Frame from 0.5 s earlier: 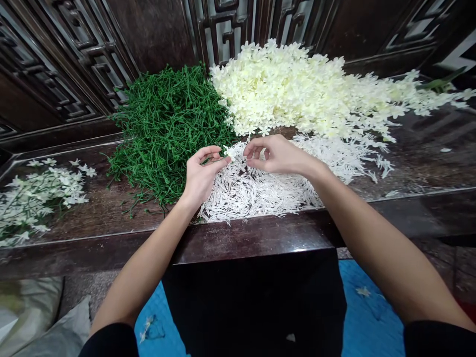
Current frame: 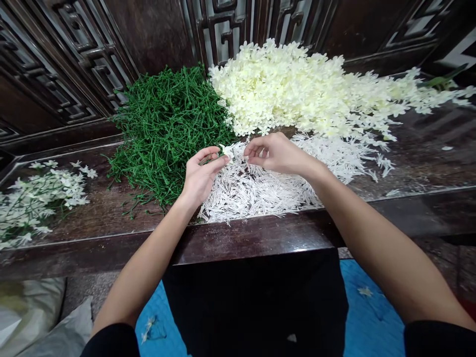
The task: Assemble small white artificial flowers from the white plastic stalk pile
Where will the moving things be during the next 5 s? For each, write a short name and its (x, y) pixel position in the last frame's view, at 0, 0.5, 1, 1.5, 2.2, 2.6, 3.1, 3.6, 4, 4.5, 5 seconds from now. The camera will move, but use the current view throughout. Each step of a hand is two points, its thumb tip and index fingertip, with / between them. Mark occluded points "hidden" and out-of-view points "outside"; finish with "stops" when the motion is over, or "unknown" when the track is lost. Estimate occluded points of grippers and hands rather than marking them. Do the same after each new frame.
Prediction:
right hand: (248, 162)/(244, 162) (242, 153)/(245, 152) (245, 158)/(243, 152) (247, 151)/(242, 152) (254, 158)/(243, 157) (253, 156)/(245, 159) (255, 154)/(249, 154) (250, 156)/(243, 156) (260, 182)/(264, 171) (258, 179)/(261, 170) (254, 158)/(254, 157)

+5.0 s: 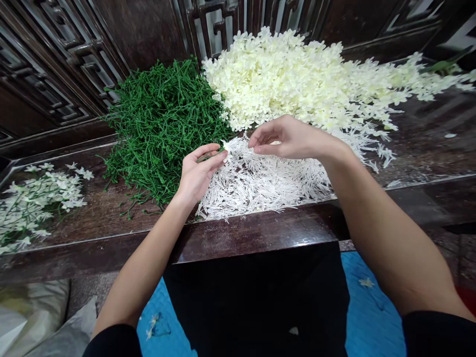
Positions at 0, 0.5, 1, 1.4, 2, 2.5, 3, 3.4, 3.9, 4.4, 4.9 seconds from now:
green stem sprig with white flowers: (225, 148) (229, 151) (229, 151) (230, 153) (229, 156) (229, 152) (229, 151) (230, 151) (236, 154) (232, 154) (230, 158)
left hand: (226, 153)/(220, 147) (230, 157)/(224, 150) (230, 162)/(224, 150) (230, 161)/(223, 151) (229, 163)/(222, 150) (229, 161)/(220, 148) (230, 160)/(221, 149) (232, 159)/(221, 149) (232, 155)/(228, 151) (226, 157)/(230, 153) (230, 156)/(233, 161)
right hand: (251, 153)/(250, 153) (236, 162)/(239, 154) (235, 158)/(240, 150) (234, 159)/(239, 153) (233, 163)/(235, 150) (230, 161)/(226, 156) (227, 164)/(225, 152) (233, 161)/(229, 156) (242, 149)/(242, 151) (239, 152)/(238, 154) (236, 158)/(232, 161)

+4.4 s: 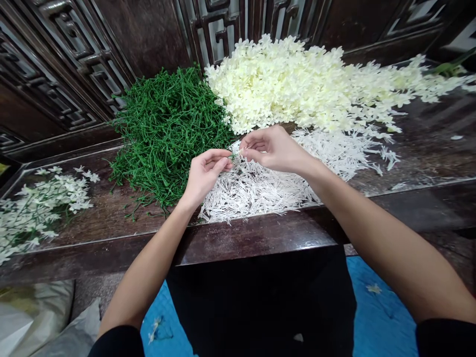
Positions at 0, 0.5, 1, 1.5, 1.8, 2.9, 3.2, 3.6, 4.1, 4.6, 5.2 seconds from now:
green stem sprig with white flowers: (234, 158) (232, 161) (232, 160) (232, 161) (232, 163) (232, 158) (232, 155) (225, 151) (58, 118) hidden hidden
left hand: (228, 160)/(232, 156) (232, 159)/(235, 164) (227, 161)/(234, 163) (228, 163)/(231, 168) (225, 163)/(230, 169) (226, 159)/(231, 156) (227, 160)/(231, 156) (214, 149)/(219, 149) (103, 146)/(77, 129) (120, 129)/(92, 110) (182, 145)/(180, 138)
right hand: (241, 156)/(240, 157) (238, 161)/(234, 164) (238, 159)/(230, 158) (242, 164)/(236, 169) (241, 167)/(234, 170) (237, 166)/(232, 149) (231, 160)/(227, 156) (243, 136)/(245, 136) (250, 130)/(251, 132) (241, 149)/(241, 151) (235, 160)/(235, 165)

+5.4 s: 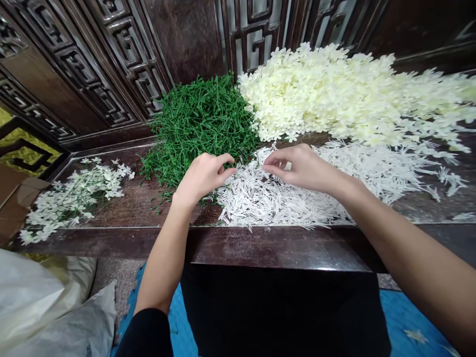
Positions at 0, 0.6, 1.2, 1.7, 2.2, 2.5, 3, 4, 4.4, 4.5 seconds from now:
small white artificial flower: hidden hidden hidden hidden (265, 158) (265, 163) (255, 160) (255, 162) (260, 163) (261, 162)
left hand: (232, 171)/(233, 164) (231, 155)/(237, 156) (217, 143)/(205, 127) (252, 159)/(249, 147) (262, 167)/(253, 161) (265, 169)/(255, 164) (258, 163)/(245, 160) (258, 171)/(257, 159) (267, 174)/(259, 159) (263, 168)/(261, 161)
right hand: (263, 169)/(261, 175) (265, 167)/(263, 173) (295, 146)/(290, 148) (279, 158)/(276, 162) (267, 163)/(267, 159) (264, 166)/(267, 159) (268, 173)/(266, 169) (271, 160)/(266, 162) (266, 166)/(260, 167) (267, 164)/(260, 166)

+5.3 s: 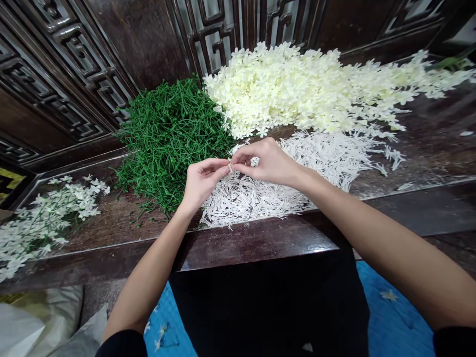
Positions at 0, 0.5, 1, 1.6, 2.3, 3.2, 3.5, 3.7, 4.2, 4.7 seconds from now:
left hand: (233, 169)/(231, 164) (232, 168)/(227, 161) (231, 168)/(229, 162) (226, 163)/(224, 158) (230, 164)/(223, 160) (230, 168)/(226, 164) (227, 163)/(221, 157) (229, 165)/(224, 160) (231, 167)/(227, 162) (231, 168)/(229, 163)
right hand: (233, 167)/(229, 169) (235, 165)/(233, 166) (238, 163)/(238, 167) (241, 157)/(242, 161) (237, 161)/(235, 164) (244, 157)/(241, 157) (239, 182)/(249, 178) (248, 202)/(255, 194) (238, 171)/(238, 168) (240, 175)/(249, 166)

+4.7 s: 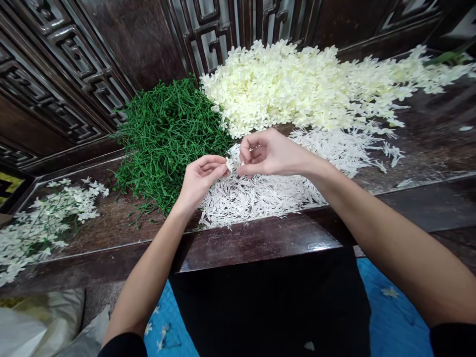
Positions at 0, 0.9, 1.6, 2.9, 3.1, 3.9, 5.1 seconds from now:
small white artificial flower: (231, 165) (231, 166) (229, 163) (235, 152) (233, 156) (232, 160) (228, 163)
left hand: (229, 168)/(226, 163) (234, 171)/(231, 165) (227, 167)/(220, 162) (225, 164)/(221, 161) (224, 163)/(224, 163) (228, 167)/(231, 172) (225, 168)/(228, 177)
right hand: (238, 175)/(247, 165) (232, 169)/(236, 166) (223, 172)/(225, 170) (231, 154)/(235, 154) (230, 161)/(233, 162) (230, 163)/(229, 167) (234, 163)/(230, 170)

